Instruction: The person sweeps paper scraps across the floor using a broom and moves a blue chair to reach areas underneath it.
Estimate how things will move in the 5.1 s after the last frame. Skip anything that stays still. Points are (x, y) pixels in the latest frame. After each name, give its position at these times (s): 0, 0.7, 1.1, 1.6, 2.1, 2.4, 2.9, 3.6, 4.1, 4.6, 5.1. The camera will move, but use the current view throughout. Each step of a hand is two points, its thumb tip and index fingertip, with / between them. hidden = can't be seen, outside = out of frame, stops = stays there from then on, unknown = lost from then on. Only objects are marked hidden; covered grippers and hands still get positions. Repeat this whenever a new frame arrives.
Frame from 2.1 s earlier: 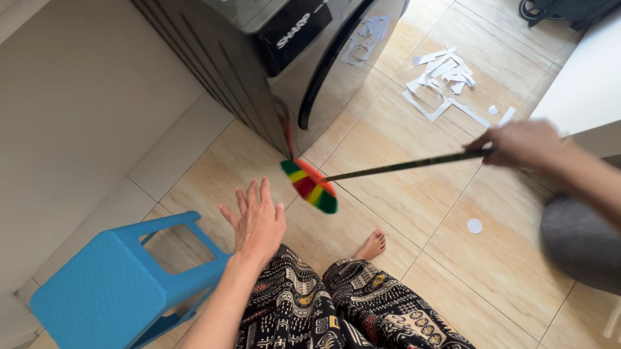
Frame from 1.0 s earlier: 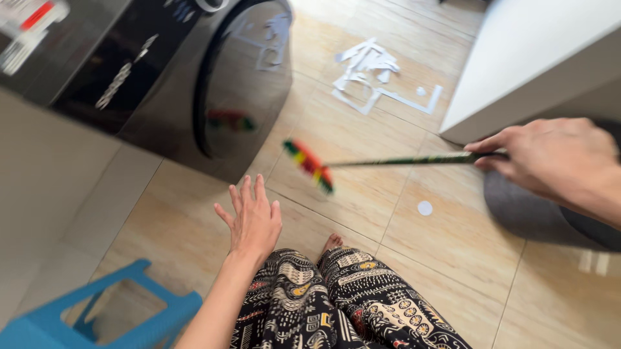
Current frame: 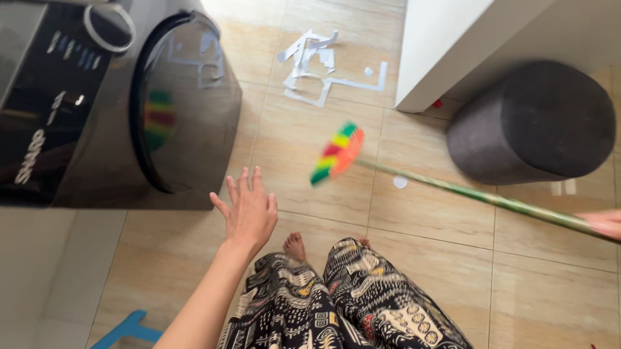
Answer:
broom with multicolored bristles: (446, 186) (457, 198) (452, 143) (505, 165) (431, 106) (493, 114) (435, 37) outside outside outside outside
pile of white paper scraps: (310, 66) (310, 66) (310, 66) (310, 66) (310, 66) (310, 66) (310, 66) (326, 36) outside (314, 26) (310, 48)
left hand: (274, 197)/(255, 169) (337, 205)/(316, 177) (344, 200)/(320, 174) (344, 174)/(323, 149) (324, 130)/(307, 106) (325, 121)/(308, 98) (349, 95)/(327, 75) (353, 60)/(327, 45) (328, 11)/outside outside outside
right hand: (535, 215)/(538, 206) (522, 229)/(519, 222) (532, 162)/(523, 154) (570, 181)/(558, 175) (509, 129)/(499, 125) (536, 133)/(526, 129) (502, 39)/(493, 40) outside outside outside outside

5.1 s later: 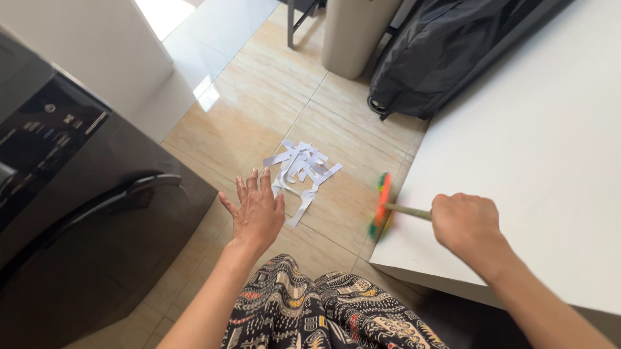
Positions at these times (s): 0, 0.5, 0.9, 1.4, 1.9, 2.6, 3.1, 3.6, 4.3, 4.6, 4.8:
broom with multicolored bristles: (403, 209) (428, 176) (413, 173) (429, 143) (417, 137) (398, 134) (456, 104) (413, 131) (409, 146) (428, 110) (440, 86)
left hand: (279, 197)/(263, 171) (271, 195)/(256, 169) (269, 193)/(255, 168) (297, 168)/(282, 144) (298, 156)/(281, 135) (289, 150)/(287, 148) (279, 142)/(278, 140) (279, 148)/(279, 147) (284, 156)/(287, 154) (292, 156)/(294, 153) (290, 160)/(292, 158)
right hand: (445, 215)/(447, 219) (523, 180)/(518, 172) (445, 186)/(447, 189) (525, 150)/(527, 133) (459, 164)/(460, 160) (442, 158)/(438, 159) (528, 79)/(525, 80) (466, 122)/(462, 123) (438, 171)/(439, 165) (508, 89)/(497, 83) (522, 65)/(517, 64)

